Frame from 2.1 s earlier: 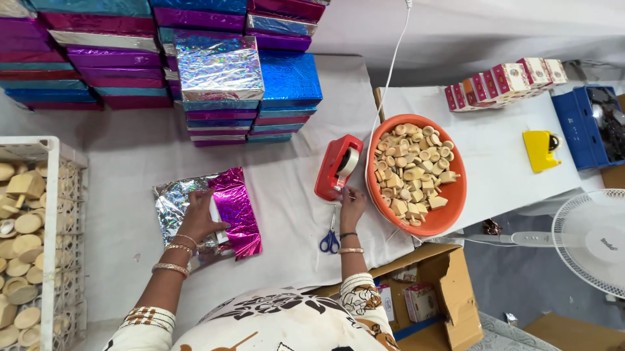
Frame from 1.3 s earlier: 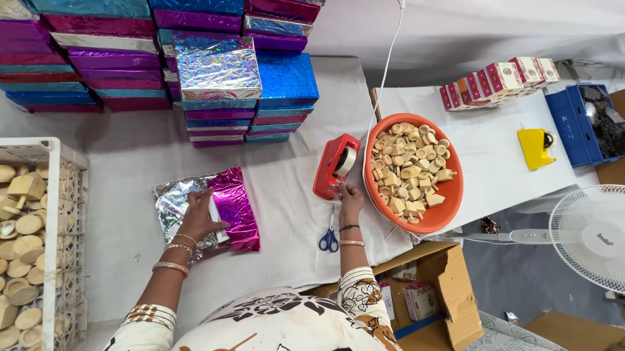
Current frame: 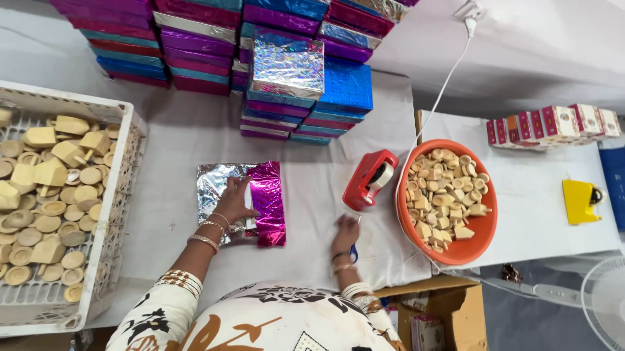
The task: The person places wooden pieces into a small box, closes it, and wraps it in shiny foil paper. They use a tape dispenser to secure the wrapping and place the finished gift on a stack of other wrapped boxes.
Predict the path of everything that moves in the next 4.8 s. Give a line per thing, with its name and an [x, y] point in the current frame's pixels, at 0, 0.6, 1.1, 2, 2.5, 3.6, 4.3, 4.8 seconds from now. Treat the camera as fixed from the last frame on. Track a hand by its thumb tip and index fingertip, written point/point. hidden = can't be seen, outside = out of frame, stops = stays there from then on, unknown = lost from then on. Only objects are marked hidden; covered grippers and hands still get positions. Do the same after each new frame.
small box in magenta and silver foil wrap: [241, 203] [242, 205] [242, 205] [243, 203] [242, 201] [261, 203] stops
left hand: [258, 217]/[250, 179] [257, 217]/[251, 179] [258, 218]/[253, 179] [259, 217]/[252, 176] [216, 208]/[193, 191] [261, 206]/[251, 177] [271, 212]/[256, 173] [278, 215]/[268, 195]
right hand: [348, 216]/[348, 218] [256, 194]/[258, 193] [253, 193]/[257, 192] [259, 211]/[255, 190] [256, 230]/[251, 186] [262, 220]/[260, 196] [279, 182]/[280, 173] [259, 184]/[252, 180]

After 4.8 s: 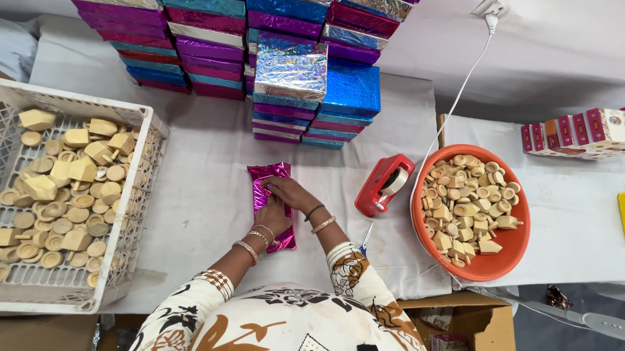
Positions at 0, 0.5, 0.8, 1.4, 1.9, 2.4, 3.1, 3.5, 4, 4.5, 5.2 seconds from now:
left hand: [288, 218]/[280, 198] [273, 260]/[290, 243] [259, 242]/[250, 225] [263, 253]/[272, 242] [281, 247]/[285, 242] [272, 235]/[272, 225] [279, 248]/[284, 242] [281, 248]/[287, 243] [282, 248]/[288, 244] [284, 247]/[292, 242] [266, 254]/[260, 240]
right hand: [268, 187]/[262, 182] [274, 206]/[263, 185] [271, 205]/[263, 189] [269, 199]/[265, 188] [270, 198]/[264, 188] [271, 205]/[261, 188] [271, 225]/[259, 188] [272, 217]/[276, 190] [275, 200]/[281, 197] [277, 198]/[275, 195] [275, 207]/[273, 193]

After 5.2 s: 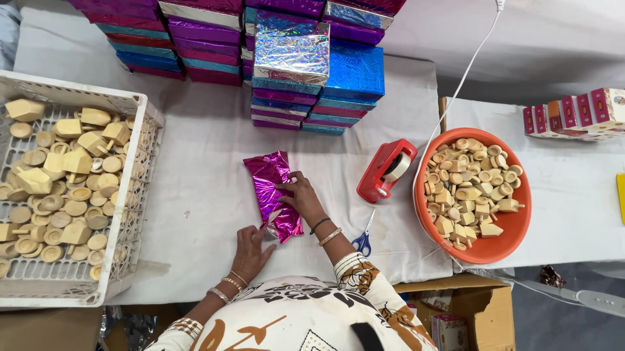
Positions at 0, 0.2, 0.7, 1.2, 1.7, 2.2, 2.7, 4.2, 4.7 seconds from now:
left hand: [271, 247]/[265, 233] [258, 231]/[257, 216] [270, 232]/[279, 219] [242, 165]/[242, 151] [259, 165]/[260, 157] [282, 215]/[280, 173] [276, 212]/[281, 171] [278, 217]/[277, 171] [273, 211]/[277, 171]
right hand: [279, 199]/[277, 185] [279, 198]/[277, 183] [284, 202]/[274, 182] [284, 209]/[273, 186] [284, 207]/[277, 181] [287, 205]/[281, 182] [300, 212]/[304, 200] [383, 191]/[383, 191] [381, 195]/[382, 196]

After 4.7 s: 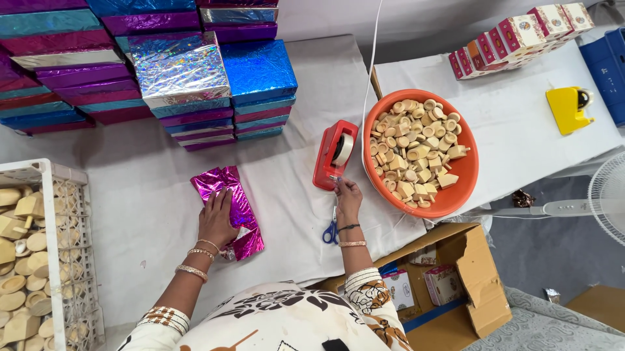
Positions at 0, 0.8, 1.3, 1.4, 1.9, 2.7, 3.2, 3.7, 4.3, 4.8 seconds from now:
left hand: [239, 229]/[230, 189] [238, 232]/[230, 190] [240, 230]/[231, 189] [246, 233]/[230, 190] [243, 232]/[233, 191] [251, 236]/[233, 192] [244, 233]/[236, 193] stops
right hand: [341, 178]/[343, 178] [337, 185]/[338, 184] [337, 183]/[338, 184] [335, 182]/[336, 184] [264, 211]/[264, 210] [243, 214]/[246, 213] [242, 216]/[246, 205] [252, 209]/[258, 205] [319, 186]/[322, 184] [341, 172]/[345, 174]

